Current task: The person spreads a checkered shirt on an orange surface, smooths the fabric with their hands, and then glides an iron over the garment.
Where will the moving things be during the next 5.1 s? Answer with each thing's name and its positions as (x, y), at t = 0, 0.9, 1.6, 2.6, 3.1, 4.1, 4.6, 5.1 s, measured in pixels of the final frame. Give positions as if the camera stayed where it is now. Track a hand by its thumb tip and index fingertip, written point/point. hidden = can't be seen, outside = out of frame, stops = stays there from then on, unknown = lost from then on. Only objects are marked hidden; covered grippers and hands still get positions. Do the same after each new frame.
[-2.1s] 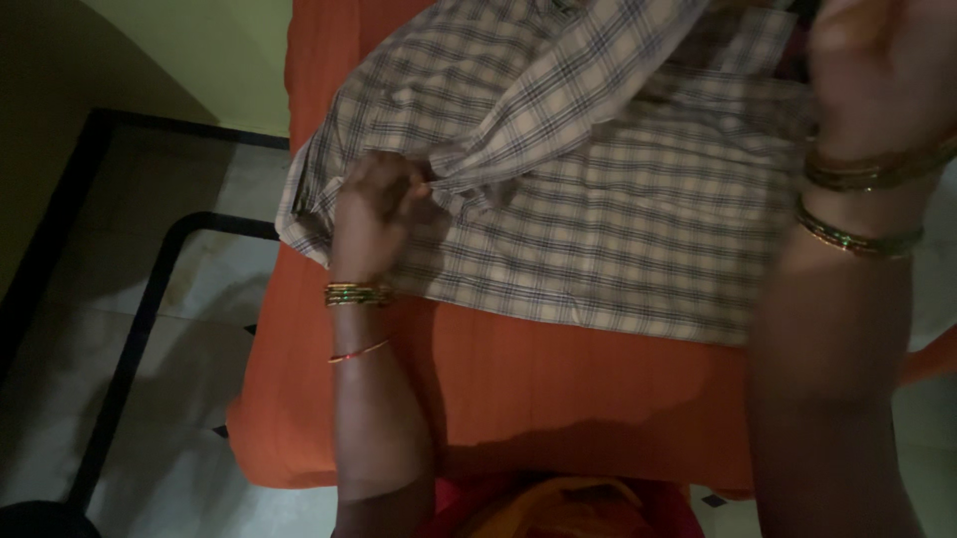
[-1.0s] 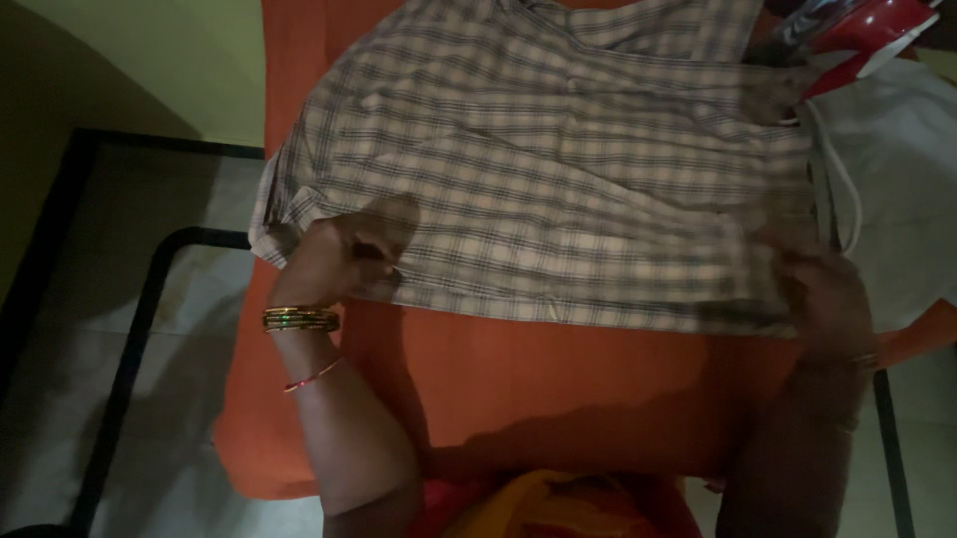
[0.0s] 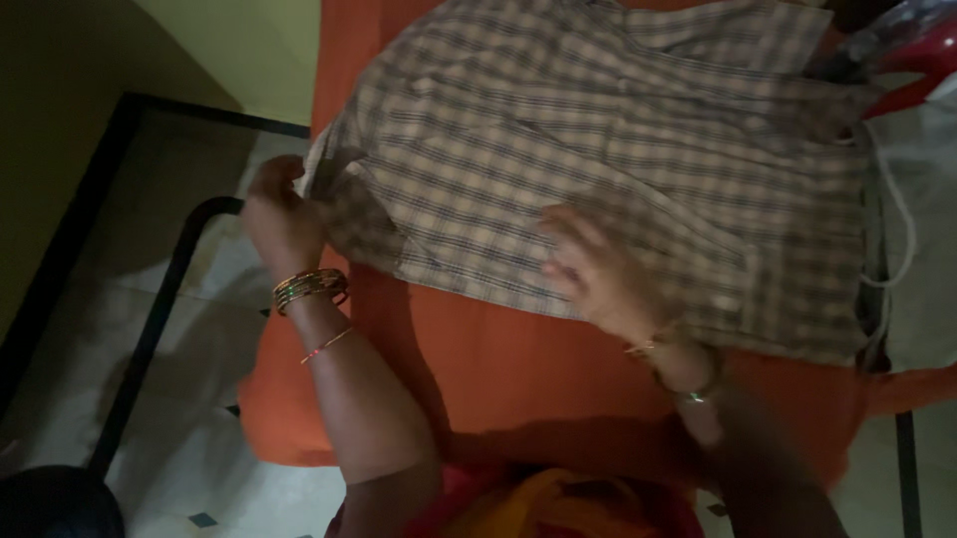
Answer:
beige checkered shirt: (591, 176) (587, 173) (587, 168) (592, 168) (583, 158) stops
left hand: (300, 191)/(298, 161) (333, 179)/(324, 173) (399, 215)/(365, 218) (408, 181)/(389, 174) (539, 216)/(522, 158) (532, 205)/(504, 153) stops
right hand: (546, 266)/(542, 227) (490, 283)/(488, 270) (533, 287)/(526, 270) (529, 282)/(535, 246) (603, 259)/(636, 202) (774, 244)/(802, 237) (771, 254)/(807, 230) (742, 232)/(765, 200)

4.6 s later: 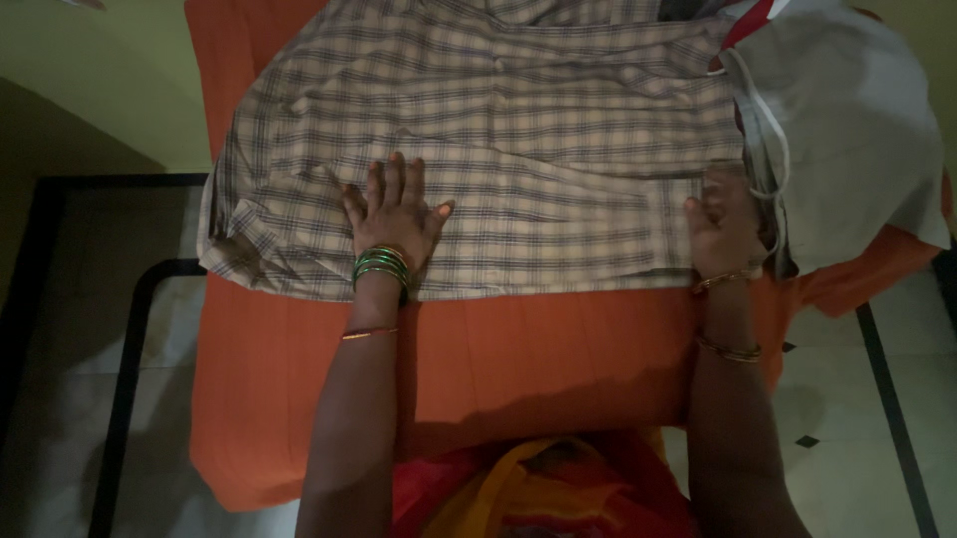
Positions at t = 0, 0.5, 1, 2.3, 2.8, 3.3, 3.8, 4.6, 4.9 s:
left hand: (449, 202)/(415, 158) (447, 203)/(414, 156) (442, 198)/(404, 157) (411, 195)/(378, 158) (350, 191)/(309, 160) (431, 207)/(411, 159) (247, 249)/(199, 263) (204, 267)/(189, 269) (261, 243)/(231, 242)
right hand: (688, 203)/(713, 175) (648, 188)/(661, 154) (487, 224)/(490, 172) stops

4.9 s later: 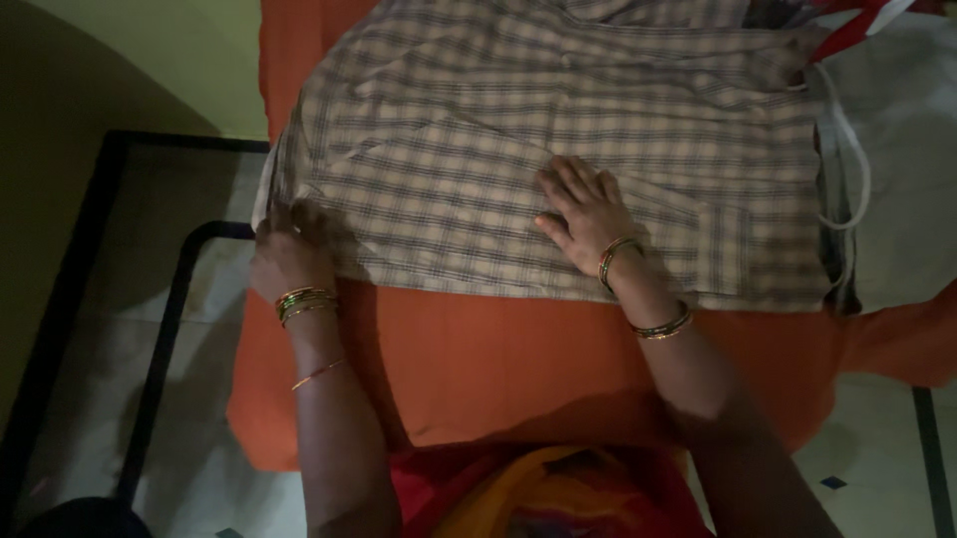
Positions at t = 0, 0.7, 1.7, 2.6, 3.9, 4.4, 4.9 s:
beige checkered shirt: (546, 152) (545, 150) (550, 151) (533, 155) (527, 156) (528, 147) (529, 148)
red and white clothes iron: (840, 15) (840, 15) (840, 15) (840, 15) outside outside (940, 75)
left hand: (309, 212)/(280, 209) (295, 209)/(276, 221) (485, 235)/(467, 178) (488, 234)/(455, 173) (573, 216)/(545, 159) stops
right hand: (534, 218)/(542, 172) (534, 218)/(542, 172) (488, 323)/(482, 273) (690, 228)/(714, 181) outside (885, 4)/outside unknown

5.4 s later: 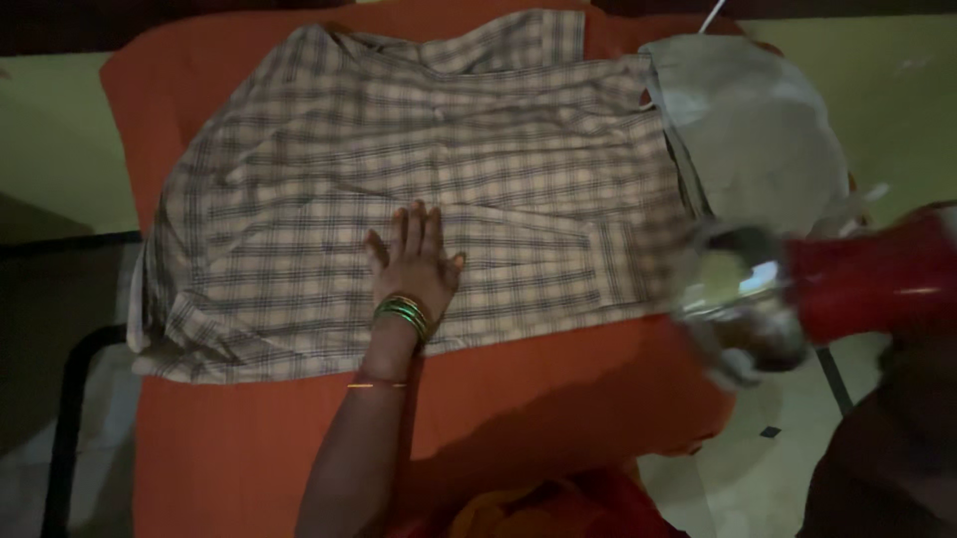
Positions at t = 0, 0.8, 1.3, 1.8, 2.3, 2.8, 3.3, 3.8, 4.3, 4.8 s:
red and white clothes iron: (815, 291) (522, 281) (504, 285) (494, 278) (420, 236) (488, 275) (509, 288) (421, 252) (410, 249) (461, 291)
left hand: (460, 254)/(432, 208) (411, 264)/(400, 210) (427, 309)/(365, 243) (436, 317)/(364, 242) (436, 318)/(355, 242) (430, 319)/(344, 242) (430, 322)/(350, 245) (428, 323)/(337, 245) (392, 284)/(313, 236) (317, 273)/(290, 242)
right hand: (866, 287)/(887, 248) (523, 262)/(520, 239) (512, 270)/(527, 234) (494, 253)/(515, 223) (406, 214)/(432, 182) (479, 254)/(493, 230) (506, 267)/(521, 229) (410, 231)/(437, 202) (396, 228)/(411, 202) (453, 270)/(473, 238)

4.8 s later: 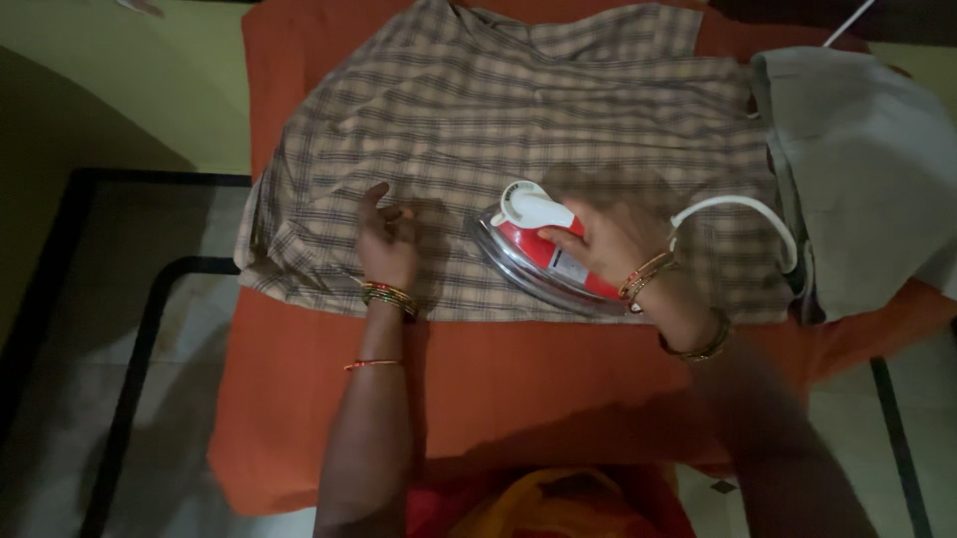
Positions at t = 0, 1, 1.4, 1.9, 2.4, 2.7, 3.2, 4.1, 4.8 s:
beige checkered shirt: (520, 170) (530, 176) (536, 171) (540, 173) (543, 175) (542, 175) (542, 179) (536, 180) (526, 188)
red and white clothes iron: (553, 254) (462, 198) (508, 252) (522, 271) (447, 230) (450, 234) (530, 288) (432, 257) (564, 295)
left hand: (402, 221)/(382, 187) (378, 207)/(365, 188) (381, 205)/(369, 186) (350, 208)/(334, 189) (342, 204)/(329, 190) (340, 202)/(329, 189) (324, 205)/(314, 191) (282, 210)/(275, 195) (397, 205)/(377, 190)
right hand: (540, 236)/(561, 209) (447, 177)/(471, 152) (484, 233)/(511, 212) (505, 261)/(525, 222) (431, 215)/(449, 177) (433, 222)/(453, 189) (519, 281)/(539, 248) (410, 250)/(426, 218) (556, 283)/(579, 255)

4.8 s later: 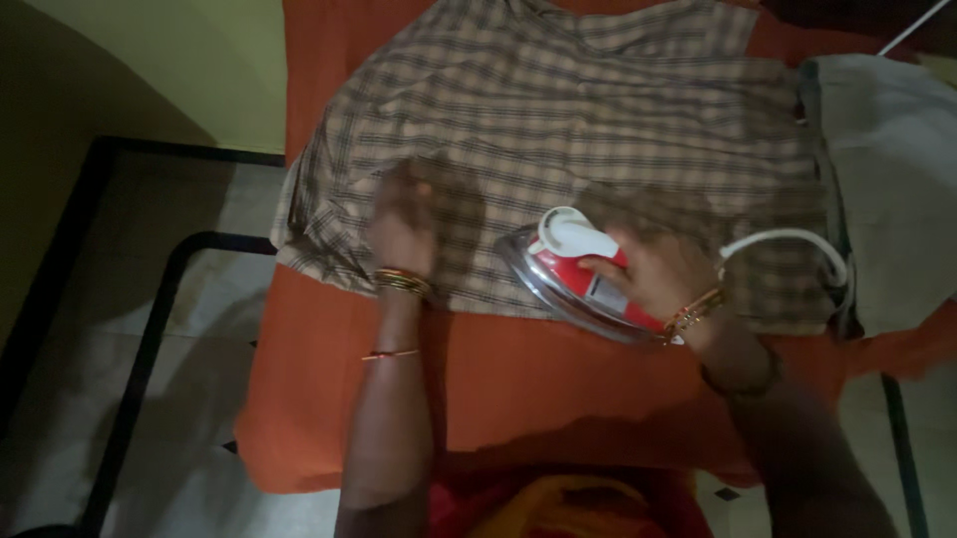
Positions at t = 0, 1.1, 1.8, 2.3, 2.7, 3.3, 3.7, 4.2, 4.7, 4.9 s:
red and white clothes iron: (591, 281) (580, 204) (637, 246) (588, 180) (607, 187) (678, 244) (673, 245) (667, 197) (700, 246) (718, 262)
left hand: (426, 183)/(406, 168) (494, 230)/(467, 182) (492, 230)/(465, 184) (493, 230)/(466, 183) (493, 228)/(466, 183) (492, 229)/(468, 182) (575, 264)/(560, 209) (585, 277)/(568, 218) stops
right hand: (583, 268)/(607, 242) (567, 185)/(594, 168) (629, 219)/(655, 202) (576, 149)/(602, 136) (592, 165)/(614, 140) (679, 222)/(700, 196) (674, 217)/(709, 200) (669, 166)/(703, 157) (703, 214)/(735, 208) (721, 233)/(752, 225)

